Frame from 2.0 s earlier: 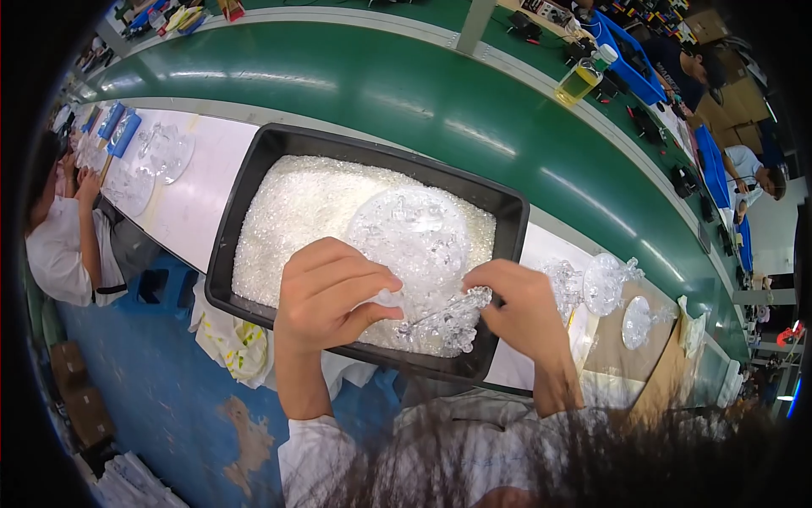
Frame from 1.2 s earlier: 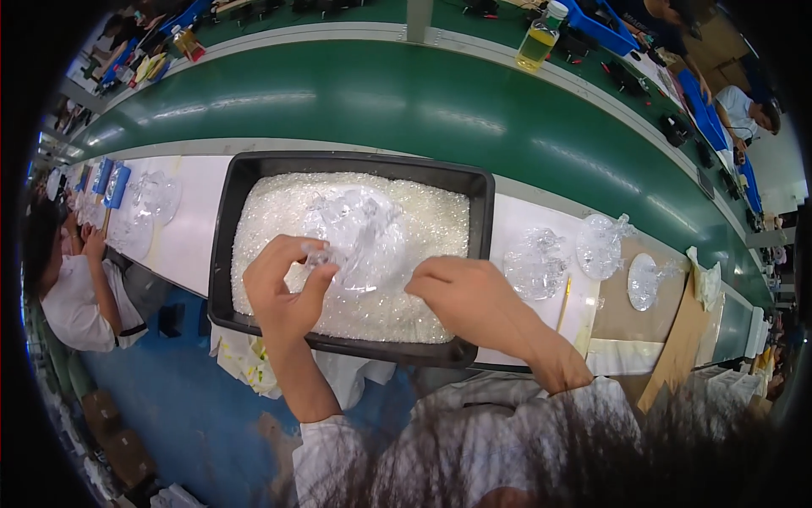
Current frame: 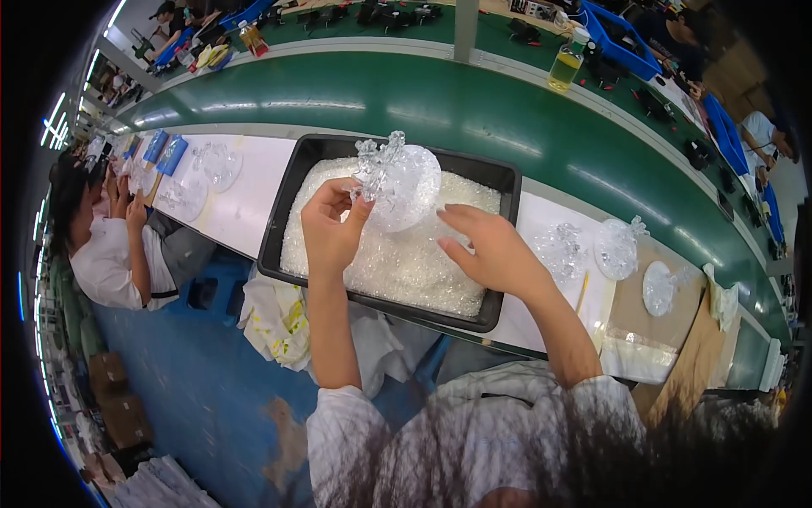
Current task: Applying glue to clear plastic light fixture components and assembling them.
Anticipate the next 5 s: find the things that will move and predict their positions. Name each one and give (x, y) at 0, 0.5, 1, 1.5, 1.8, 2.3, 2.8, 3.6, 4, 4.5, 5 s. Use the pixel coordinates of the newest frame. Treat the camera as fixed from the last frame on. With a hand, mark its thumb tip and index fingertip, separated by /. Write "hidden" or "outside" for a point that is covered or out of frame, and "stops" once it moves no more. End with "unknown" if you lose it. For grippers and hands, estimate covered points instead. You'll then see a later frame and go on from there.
clear plastic figurine on a round base: (396, 184) (407, 175) (400, 179) (374, 162) (371, 164) (360, 160) (382, 163) (387, 178) (385, 165) (385, 170) (393, 178)
left hand: (370, 198)/(358, 186) (383, 212)/(378, 194) (377, 205)/(376, 183) (354, 186)/(360, 165) (354, 189)/(356, 171) (347, 184)/(352, 164) (355, 186)/(362, 166) (388, 206)/(398, 195) (355, 199)/(377, 180) (344, 210)/(376, 193) (341, 212)/(368, 192)
right hand: (447, 244)/(442, 219) (467, 206)/(441, 173) (473, 201)/(449, 189) (472, 200)/(457, 173) (471, 198)/(455, 144) (457, 228)/(433, 154) (460, 228)/(417, 165) (452, 176)/(428, 100) (455, 165)/(411, 101) (433, 216)/(393, 151) (444, 213)/(414, 148)

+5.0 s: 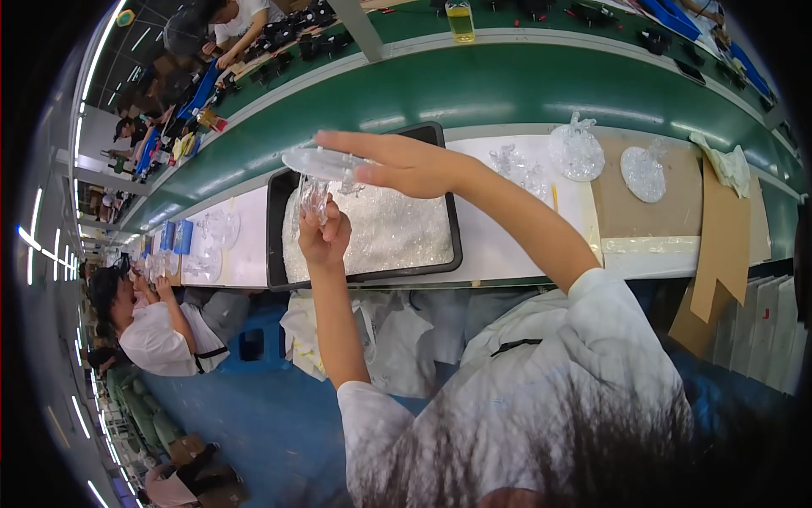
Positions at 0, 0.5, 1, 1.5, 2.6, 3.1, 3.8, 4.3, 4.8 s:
clear plastic figurine on a round base: (325, 174) (372, 177) (390, 195) (390, 204) (380, 183) (364, 185) stops
left hand: (306, 216)/(320, 194) (366, 188)/(360, 200) (365, 160)/(368, 142) (369, 179)/(362, 170) (362, 159)/(357, 155) (351, 156)/(343, 153) (359, 160)/(352, 157) stops
right hand: (357, 180)/(324, 146) (393, 129)/(351, 143) (413, 138)/(369, 169) (531, 223)/(524, 219) (467, 258)/(457, 246) (447, 245)/(442, 242) (392, 192)/(389, 185) (390, 194)/(380, 188) (393, 186)/(388, 181)

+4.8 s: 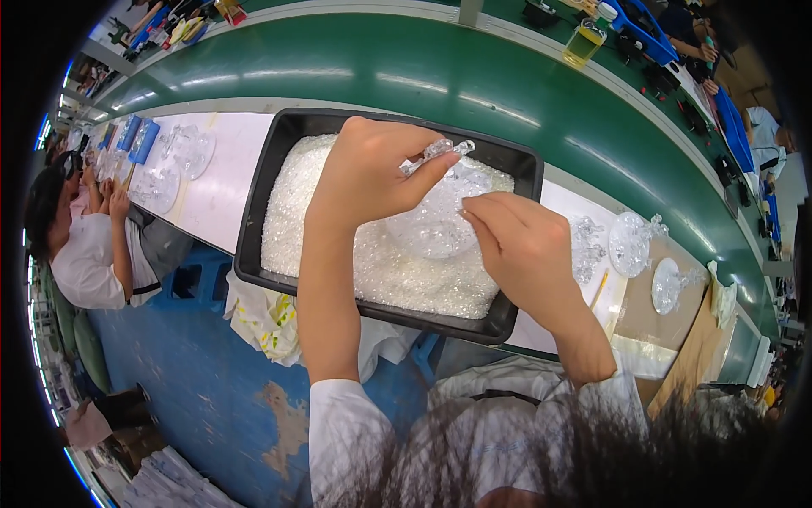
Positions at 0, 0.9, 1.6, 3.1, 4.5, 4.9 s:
clear plastic figurine on a round base: (438, 203) (456, 173) (442, 187) (447, 205) (447, 182) (450, 181)
left hand: (449, 156)/(439, 147) (445, 151)/(440, 139) (439, 125)/(433, 110) (445, 210)/(437, 181) (468, 158)/(453, 143) (470, 159)/(455, 142)
right hand: (472, 218)/(472, 209) (506, 226)/(511, 215) (485, 217)/(500, 187) (476, 284)/(483, 270) (479, 205)/(472, 199) (489, 196)/(483, 189)

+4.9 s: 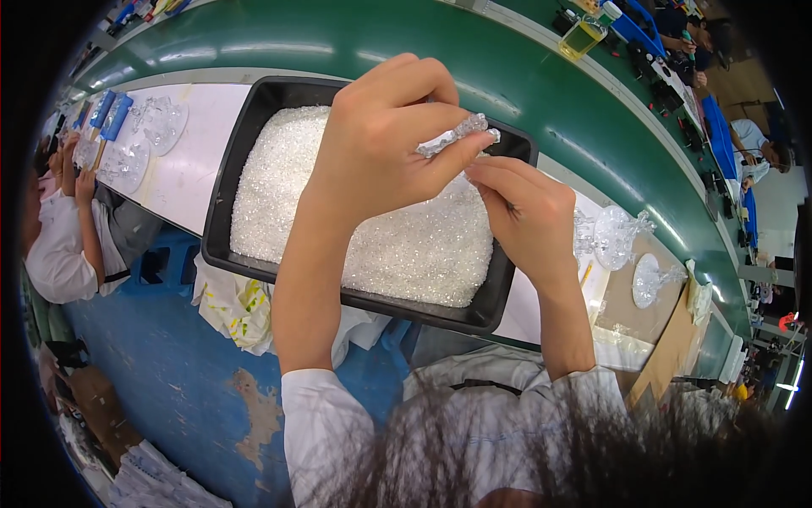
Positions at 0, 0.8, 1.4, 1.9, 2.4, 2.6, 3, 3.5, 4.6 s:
clear plastic figurine on a round base: (447, 160) (444, 164) (444, 153) (445, 144) (454, 135) (457, 125) (442, 147) (404, 127) (393, 129)
left hand: (470, 138)/(456, 118) (461, 123)/(442, 109) unknown
right hand: (482, 179)/(477, 172) (464, 235)/(455, 178) (456, 233)/(456, 168) (479, 215)/(491, 178) (464, 201)/(461, 175) (466, 198)/(455, 155) (493, 196)/(482, 128) (468, 198)/(490, 103) (543, 157)/(507, 110)

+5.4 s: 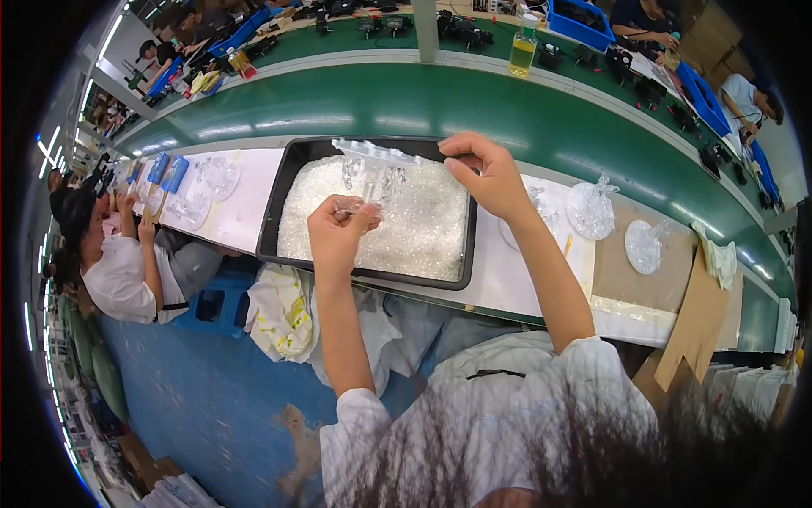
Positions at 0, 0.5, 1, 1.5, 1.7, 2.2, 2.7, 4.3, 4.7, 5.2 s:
clear plastic figurine on a round base: (374, 171) (374, 175) (375, 171) (410, 165) (425, 156) (410, 189) (401, 195) (401, 206) stops
thin wooden-handled brush: (567, 249) (567, 249) (567, 249) (561, 273) (570, 278) (548, 223) (491, 161) (444, 191) (456, 184) (446, 189)
left hand: (371, 205)/(362, 202) (369, 209)/(360, 208) (367, 208)/(356, 204) (379, 174)/(376, 152) (392, 161)/(389, 139) (392, 175)/(395, 150) (384, 170)/(385, 160) (395, 177)/(398, 172) stops
right hand: (451, 165)/(446, 155) (478, 189)/(475, 181) (565, 262)/(563, 258) (554, 273)/(566, 280) (564, 278)/(570, 283) (554, 243)/(556, 219) (524, 186)/(508, 177) (455, 217)/(467, 202) (461, 209)/(471, 197) (452, 218)/(462, 203)

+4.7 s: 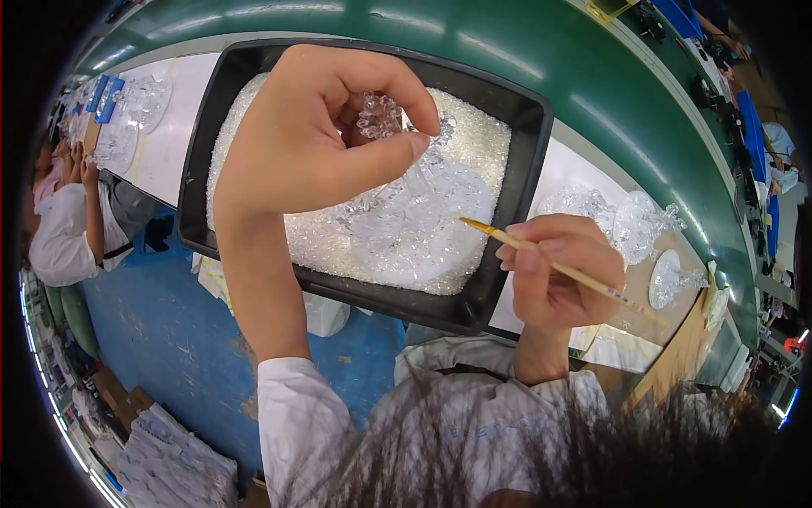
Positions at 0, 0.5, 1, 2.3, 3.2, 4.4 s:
clear plastic figurine on a round base: (412, 206) (410, 206) (409, 207) (417, 191) (416, 193) (475, 212)
thin wooden-handled brush: (560, 268) (540, 282) (565, 248) (514, 302) (514, 300) (569, 209)
left hand: (397, 144)/(407, 131) (397, 144)/(407, 131) (402, 147)/(410, 135) (423, 115)/(430, 103) (411, 121)/(422, 108) (407, 220)/(416, 166)
right hand: (516, 244)/(545, 236) (497, 256)/(529, 249) (522, 224)/(550, 215) (456, 278)/(467, 275) (465, 265)/(475, 266) (557, 188)/(547, 149)

